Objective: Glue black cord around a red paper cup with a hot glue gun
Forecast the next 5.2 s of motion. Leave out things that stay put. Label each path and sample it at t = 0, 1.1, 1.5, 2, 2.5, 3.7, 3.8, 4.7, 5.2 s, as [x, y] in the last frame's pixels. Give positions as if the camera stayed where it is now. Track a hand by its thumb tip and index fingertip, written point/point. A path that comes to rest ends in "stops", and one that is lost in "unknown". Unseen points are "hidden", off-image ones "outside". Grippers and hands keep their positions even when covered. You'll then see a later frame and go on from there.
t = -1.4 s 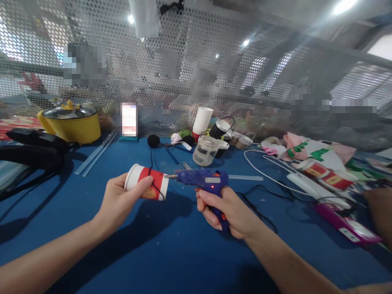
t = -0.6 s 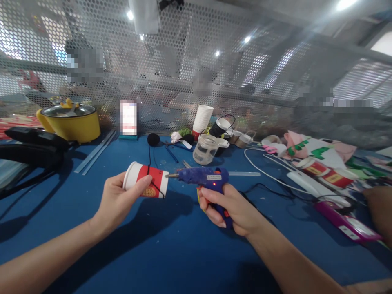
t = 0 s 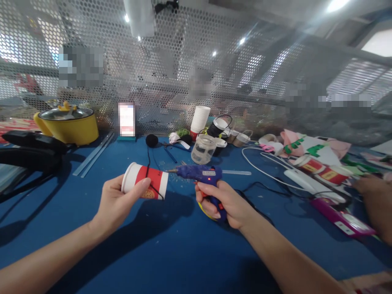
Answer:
red and white paper cup: [146, 181] [145, 181] [152, 186] [155, 188] [153, 187] [155, 189] [155, 189] [151, 186] [150, 181]
blue hot glue gun: [203, 175] [212, 140] stops
black cord: [148, 169] [146, 169] [153, 179] [153, 172] [166, 181] [175, 174] [176, 174] [167, 173] [168, 177]
left hand: [150, 180]/[149, 183] [149, 174]/[149, 179] [158, 191]/[159, 196] [162, 197]/[164, 201] [160, 185]/[158, 189] [162, 184]/[158, 184] [162, 184]/[158, 184] [156, 174]/[155, 179] [155, 177]/[154, 175]
right hand: [197, 183]/[200, 199] [216, 133]/[217, 143] [150, 172]/[160, 187] [154, 178]/[158, 178] [164, 167]/[168, 171] [171, 158]/[172, 158] [171, 159]/[171, 159] [166, 168]/[163, 168] [171, 180]/[168, 182]

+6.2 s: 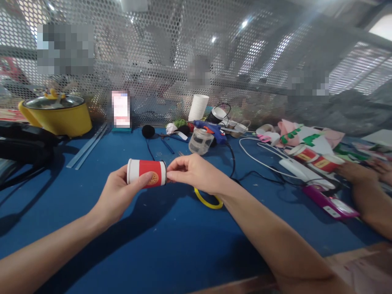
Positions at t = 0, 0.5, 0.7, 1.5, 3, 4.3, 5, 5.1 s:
black cord: [165, 168] [166, 169] [167, 168] [168, 169] [163, 169] [168, 164] [159, 169] [154, 172]
right hand: [169, 176]/[166, 176] [169, 175]/[167, 177] [169, 174]/[166, 176] [169, 171]/[167, 177] [166, 176]/[165, 180] [168, 161]/[169, 168] [167, 161]/[159, 161] [161, 169]/[149, 161]

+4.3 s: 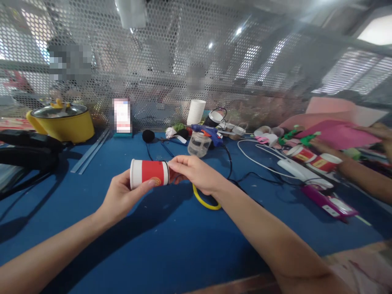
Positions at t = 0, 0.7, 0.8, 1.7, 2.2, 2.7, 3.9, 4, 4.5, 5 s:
red and white paper cup: [150, 173] [147, 180] [147, 182] [140, 177] [141, 172] [146, 169] [145, 171] [145, 171] [144, 168] [144, 165]
blue hot glue gun: [209, 132] [209, 132] [209, 132] [209, 129] [205, 122] [190, 147] [183, 167] [183, 167] [183, 162] [183, 158]
black cord: [168, 167] [159, 171] [154, 174] [138, 167] [139, 163] [146, 160] [148, 162] [148, 162] [147, 159] [146, 155]
left hand: [158, 181]/[153, 174] [156, 175]/[153, 177] [156, 176]/[154, 177] [150, 171]/[147, 176] [151, 166]/[147, 173] [154, 162]/[150, 168] [152, 163]/[149, 171] [152, 163]/[149, 171] [152, 160]/[149, 166] [152, 158]/[150, 163]
right hand: [168, 164]/[169, 171] [166, 163]/[159, 164] [161, 171]/[149, 164] [210, 128]/[214, 138] [205, 132]/[207, 135] [185, 160]/[185, 169] [179, 179]/[184, 185] [179, 178]/[186, 185] [179, 173]/[183, 185] [181, 167]/[183, 181]

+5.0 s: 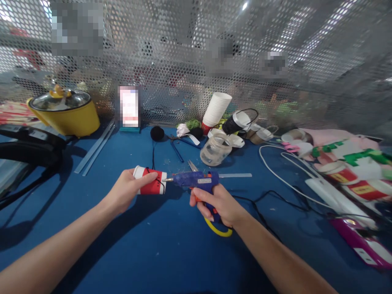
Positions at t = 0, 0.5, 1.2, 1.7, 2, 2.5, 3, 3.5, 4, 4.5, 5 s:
red and white paper cup: [150, 180] [150, 179] [150, 178] [150, 177] [150, 178] [149, 177] [149, 177] [148, 179] [149, 178] [150, 174] [152, 162]
blue hot glue gun: [198, 181] [199, 180] [200, 179] [202, 177] [201, 178] [204, 177] [204, 180] [202, 182] [208, 170] [241, 128] [230, 135]
black cord: [153, 168] [151, 166] [149, 167] [148, 166] [148, 166] [147, 165] [148, 165] [146, 166] [147, 165] [148, 162] [150, 150]
left hand: [160, 173]/[157, 177] [159, 174]/[157, 177] [160, 174]/[160, 177] [159, 176]/[160, 179] [159, 177]/[159, 180] [158, 175]/[158, 178] [158, 175]/[156, 178] [157, 171]/[154, 175] [160, 177]/[159, 180] [161, 172]/[156, 178] [162, 159]/[160, 163]
right hand: [192, 189]/[193, 204] [194, 187]/[195, 205] [195, 184]/[194, 203] [197, 183]/[195, 200] [197, 183]/[197, 202] [198, 186]/[199, 202] [197, 188]/[200, 206] [195, 190]/[198, 206] [199, 180]/[196, 188] [229, 134]/[229, 143] [229, 131]/[238, 142]

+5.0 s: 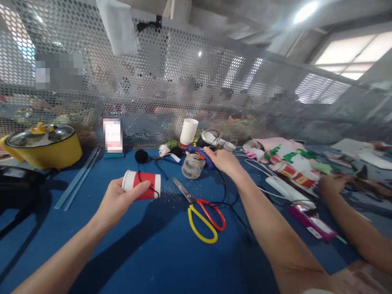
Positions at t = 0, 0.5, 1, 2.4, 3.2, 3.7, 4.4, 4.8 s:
red and white paper cup: [142, 185] [146, 194] [146, 196] [149, 202] [148, 199] [150, 201] [149, 201] [148, 199]
black cord: [140, 175] [147, 186] [150, 184] [168, 186] [168, 187] [168, 187] [166, 186] [164, 189]
left hand: [150, 181]/[149, 185] [156, 201]/[153, 210] [159, 203]/[151, 211] [157, 192]/[153, 198] [155, 189]/[150, 196] [159, 197]/[152, 201] [159, 195]/[150, 201] [155, 193]/[150, 197]
right hand: [202, 151]/[210, 159] [146, 192]/[148, 190] [159, 190]/[161, 194] [167, 176]/[166, 172] [169, 174]/[168, 171] [168, 175]/[166, 172] [164, 178]/[163, 175] [161, 181]/[159, 179]

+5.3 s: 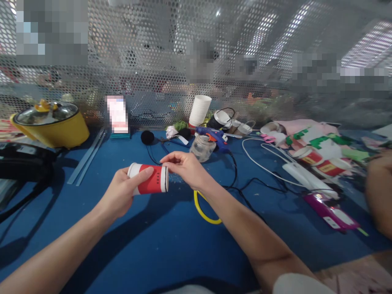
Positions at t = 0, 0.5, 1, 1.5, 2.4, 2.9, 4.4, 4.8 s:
red and white paper cup: [149, 179] [150, 179] [146, 174] [146, 173] [146, 173] [143, 173] [155, 175] [162, 175]
black cord: [166, 169] [164, 167] [162, 164] [162, 164] [162, 164] [157, 163] [168, 165] [174, 168]
left hand: [155, 168]/[151, 174] [151, 163]/[156, 168] [152, 164]/[153, 166] [152, 166]/[154, 166] [154, 166]/[154, 167] [146, 161]/[151, 162] [163, 184]/[165, 181] [168, 186]/[168, 178]
right hand: [163, 165]/[161, 163] [163, 165]/[160, 163] [167, 171]/[164, 173] [168, 171]/[165, 175] [168, 171]/[165, 176] [194, 150]/[188, 156] [181, 153]/[163, 160] [184, 158]/[169, 165]

